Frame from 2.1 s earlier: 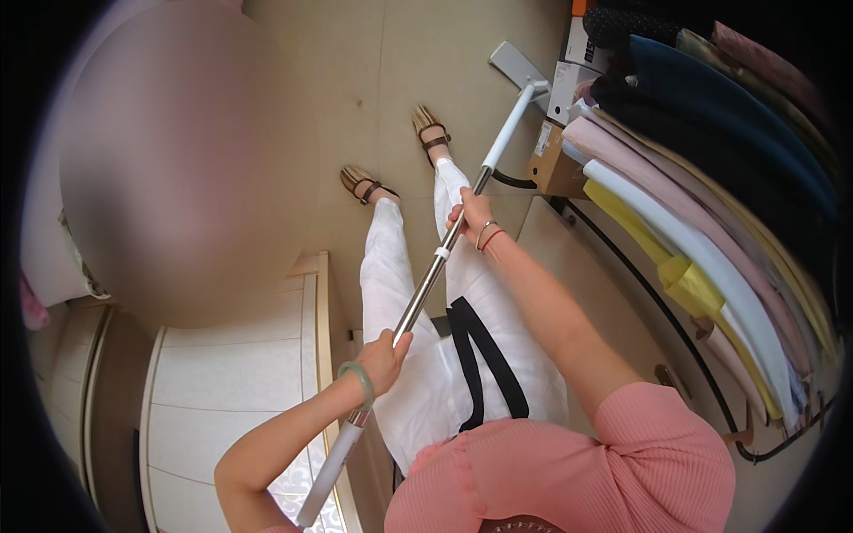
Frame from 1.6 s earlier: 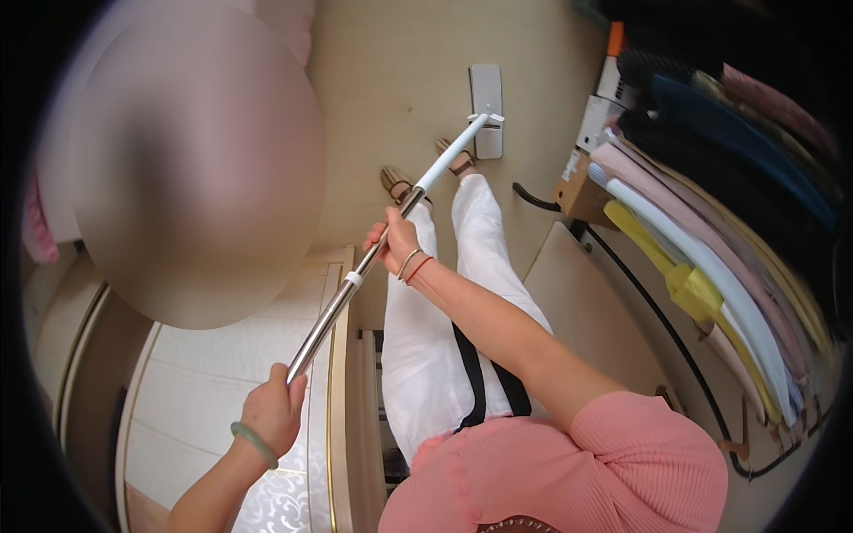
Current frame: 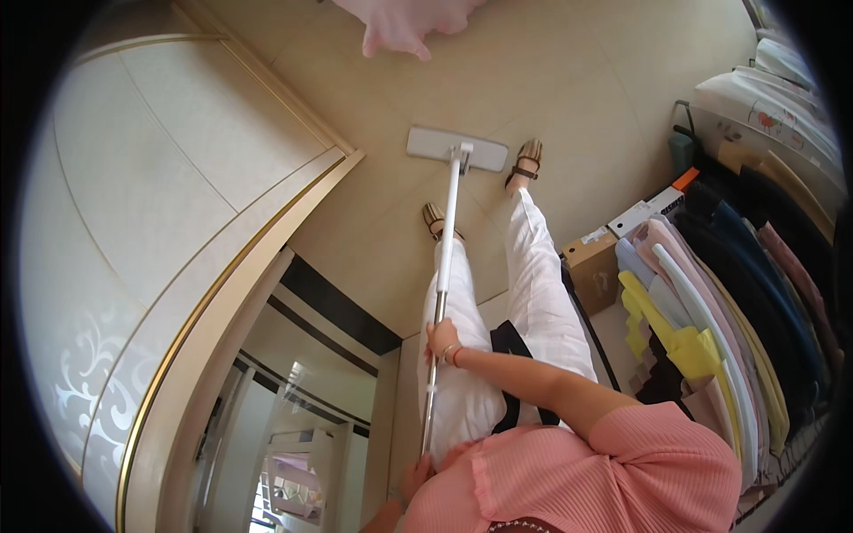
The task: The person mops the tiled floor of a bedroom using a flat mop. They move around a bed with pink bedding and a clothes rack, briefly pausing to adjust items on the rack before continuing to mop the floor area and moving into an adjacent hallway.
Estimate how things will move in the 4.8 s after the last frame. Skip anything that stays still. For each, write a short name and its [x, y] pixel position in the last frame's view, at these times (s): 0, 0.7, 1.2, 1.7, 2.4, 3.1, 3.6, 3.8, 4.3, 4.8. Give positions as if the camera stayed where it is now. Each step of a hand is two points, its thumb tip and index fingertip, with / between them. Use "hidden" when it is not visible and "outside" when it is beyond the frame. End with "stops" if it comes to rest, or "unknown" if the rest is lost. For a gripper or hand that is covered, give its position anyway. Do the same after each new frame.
white flat mop with metal handle: [441, 300] [494, 229] [465, 269] [492, 220] [471, 290] [447, 276] [433, 271] [415, 218] [379, 145] [281, 51]
left hand: [428, 449]/[429, 468] [481, 322]/[480, 342] [454, 427]/[456, 449] [485, 315]/[481, 332] [465, 389]/[464, 412] [444, 433]/[448, 446] [443, 450]/[447, 461] [432, 427]/[451, 443] [432, 368]/[454, 389] [311, 201]/[329, 222]
right hand: [429, 318]/[436, 327] [489, 168]/[492, 183] [452, 283]/[462, 293] [492, 157]/[493, 170] [466, 238]/[472, 251] [441, 281]/[445, 296] [428, 286]/[434, 292] [415, 244]/[423, 253] [383, 176]/[394, 184] [303, 77]/[313, 80]

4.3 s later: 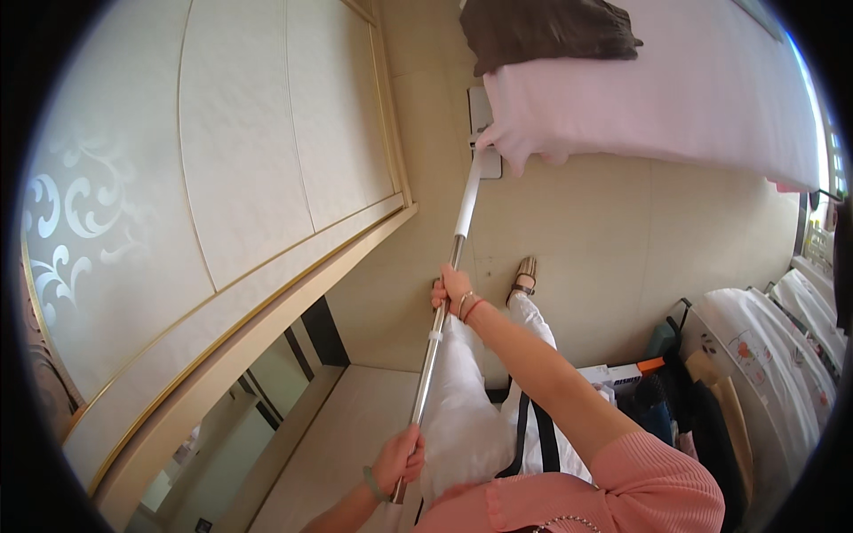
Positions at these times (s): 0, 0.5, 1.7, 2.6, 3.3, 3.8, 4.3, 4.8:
white flat mop with metal handle: [457, 253] [434, 118] outside outside outside outside outside outside
left hand: [416, 432]/[421, 450] [413, 303]/[417, 322] outside outside outside unknown
right hand: [440, 267]/[444, 278] [430, 143]/[436, 154] outside outside outside outside outside outside

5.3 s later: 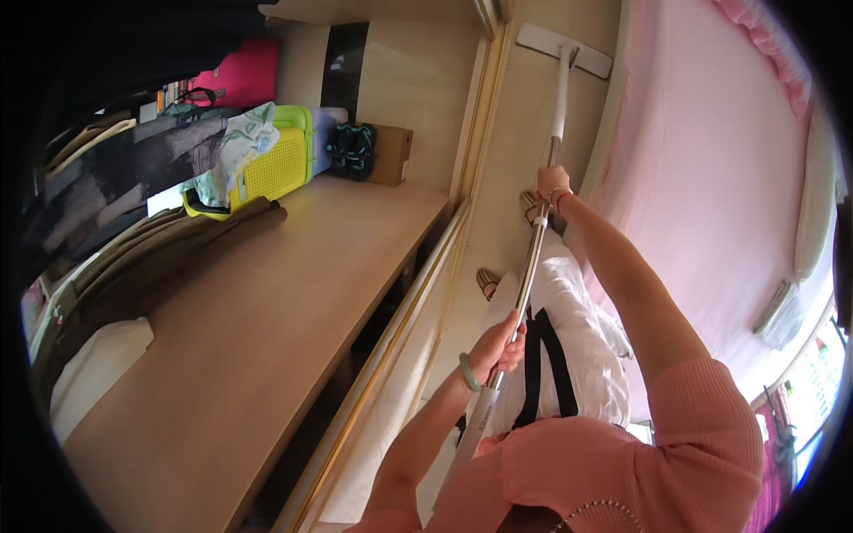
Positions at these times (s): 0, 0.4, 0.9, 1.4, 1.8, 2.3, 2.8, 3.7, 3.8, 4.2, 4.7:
white flat mop with metal handle: [540, 224] [527, 262] [484, 346] [498, 325] [491, 314] [474, 353] [490, 346] [468, 279] [455, 268] [500, 309] [501, 343]
left hand: [515, 309]/[526, 333] [480, 402]/[486, 419] [442, 452]/[446, 465] [470, 401]/[474, 417] [455, 425]/[459, 439] [433, 452]/[438, 465] [461, 416]/[464, 431] [474, 456]/[481, 460] [479, 451]/[485, 458] [474, 461]/[474, 462] [473, 412]/[476, 425]
right hand: [544, 169]/[542, 178] [509, 266]/[511, 270] [469, 347]/[471, 354] [498, 275]/[501, 282] [486, 304]/[488, 311] [466, 350]/[468, 353] [494, 296]/[493, 305] [455, 302]/[468, 309] [445, 291]/[460, 297] [487, 318]/[496, 325] [512, 294]/[512, 302]

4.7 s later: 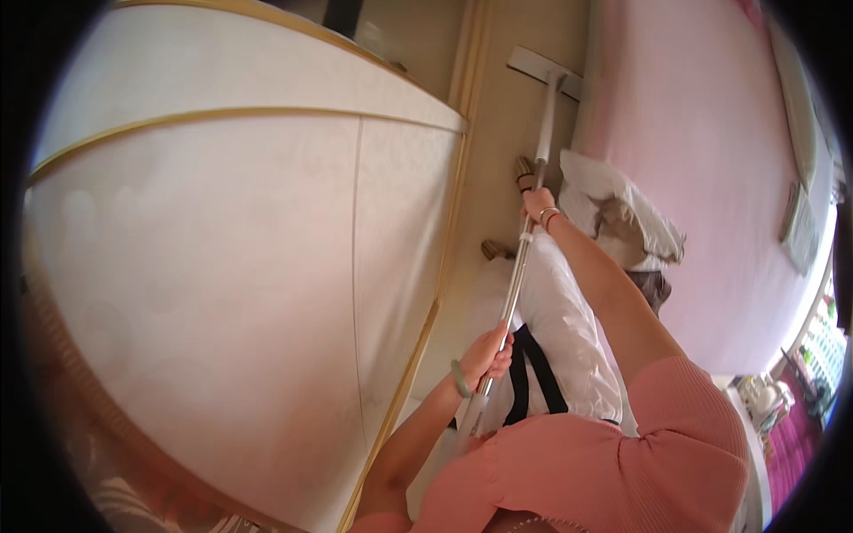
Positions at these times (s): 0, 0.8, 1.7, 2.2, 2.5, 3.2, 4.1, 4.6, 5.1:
white flat mop with metal handle: [526, 237] [518, 241] [472, 336] [478, 349] [501, 292] [464, 355] [458, 392] [461, 414] [461, 405]
left hand: [504, 323]/[511, 347] [496, 326]/[501, 350] [437, 447]/[438, 463] [453, 426]/[452, 442] [479, 369]/[482, 383] [425, 447]/[426, 457] [440, 447]/[443, 456] [434, 496]/[436, 505] [448, 457]/[450, 466]
right hand: [527, 198]/[528, 209] [515, 201]/[516, 213] [457, 350]/[468, 347] [474, 324]/[482, 322] [503, 246]/[499, 255] [447, 359]/[456, 358] [460, 366]/[466, 363] [446, 425]/[453, 421] [462, 378]/[469, 376]

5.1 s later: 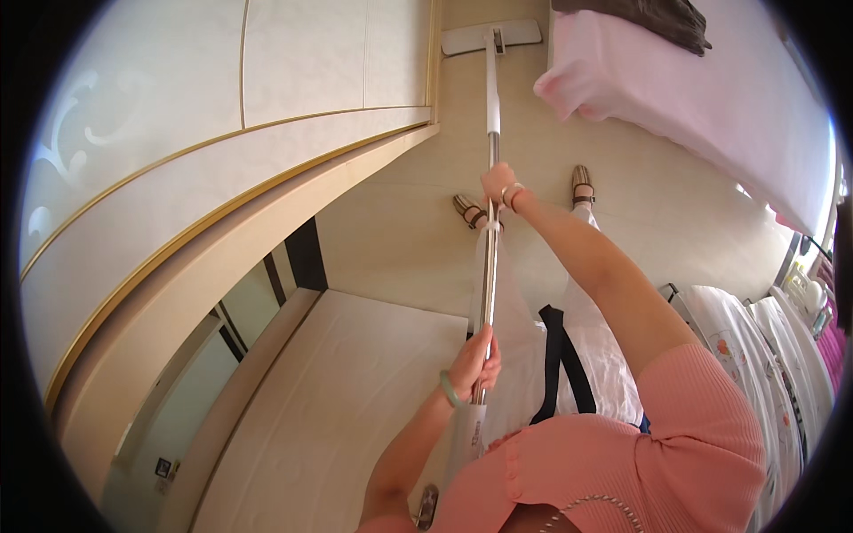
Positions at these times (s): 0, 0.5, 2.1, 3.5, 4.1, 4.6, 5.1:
white flat mop with metal handle: [492, 227] [494, 277] [528, 322] [462, 291] [445, 297] [474, 306] [349, 278]
left hand: [486, 332]/[493, 355] [466, 441]/[471, 456] [483, 422]/[477, 438] [396, 354]/[383, 372] [340, 404]/[325, 423] [411, 357]/[392, 365] [237, 358]/[229, 367]
right hand: [482, 199]/[493, 197] [474, 314]/[482, 306] [529, 273]/[529, 280] [486, 248]/[480, 255] [420, 292]/[421, 297] [503, 269]/[495, 272] [332, 274]/[331, 277]

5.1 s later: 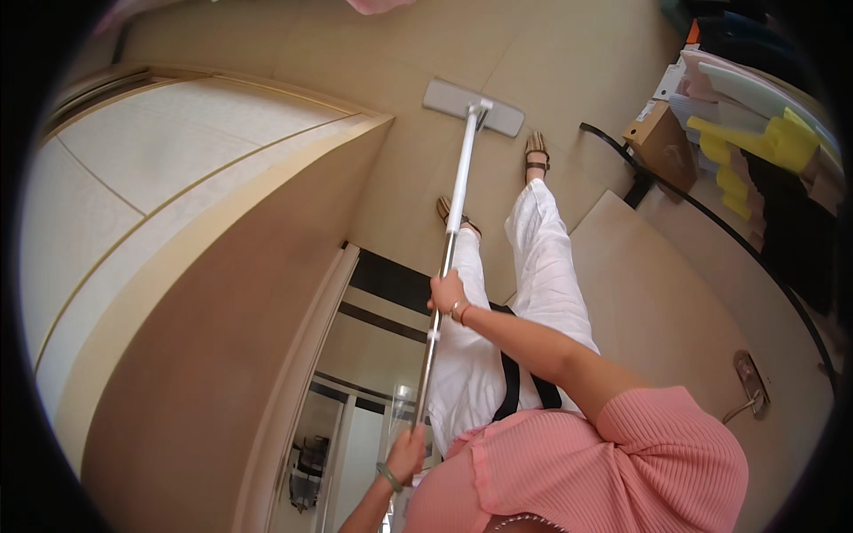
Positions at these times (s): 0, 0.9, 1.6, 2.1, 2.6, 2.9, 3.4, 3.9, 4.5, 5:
white flat mop with metal handle: [446, 259] [477, 182] [458, 263] [477, 232] [462, 281] [505, 206] [611, 120] [508, 258] [470, 299] [534, 295]
left hand: [422, 426]/[422, 442] [474, 288]/[487, 316] [451, 423]/[462, 447] [468, 330]/[481, 357] [452, 439]/[460, 462] [501, 303]/[501, 342] [610, 180]/[601, 209] [486, 358]/[482, 381] [417, 426]/[410, 444] [514, 393]/[515, 390]
right hand: [437, 275]/[444, 280] [466, 139]/[467, 145] [453, 266]/[458, 276] [465, 179]/[469, 189] [453, 299]/[460, 302] [486, 176]/[495, 177] [602, 90]/[599, 95] [505, 211]/[501, 217] [450, 298]/[447, 299] [528, 243]/[523, 247]

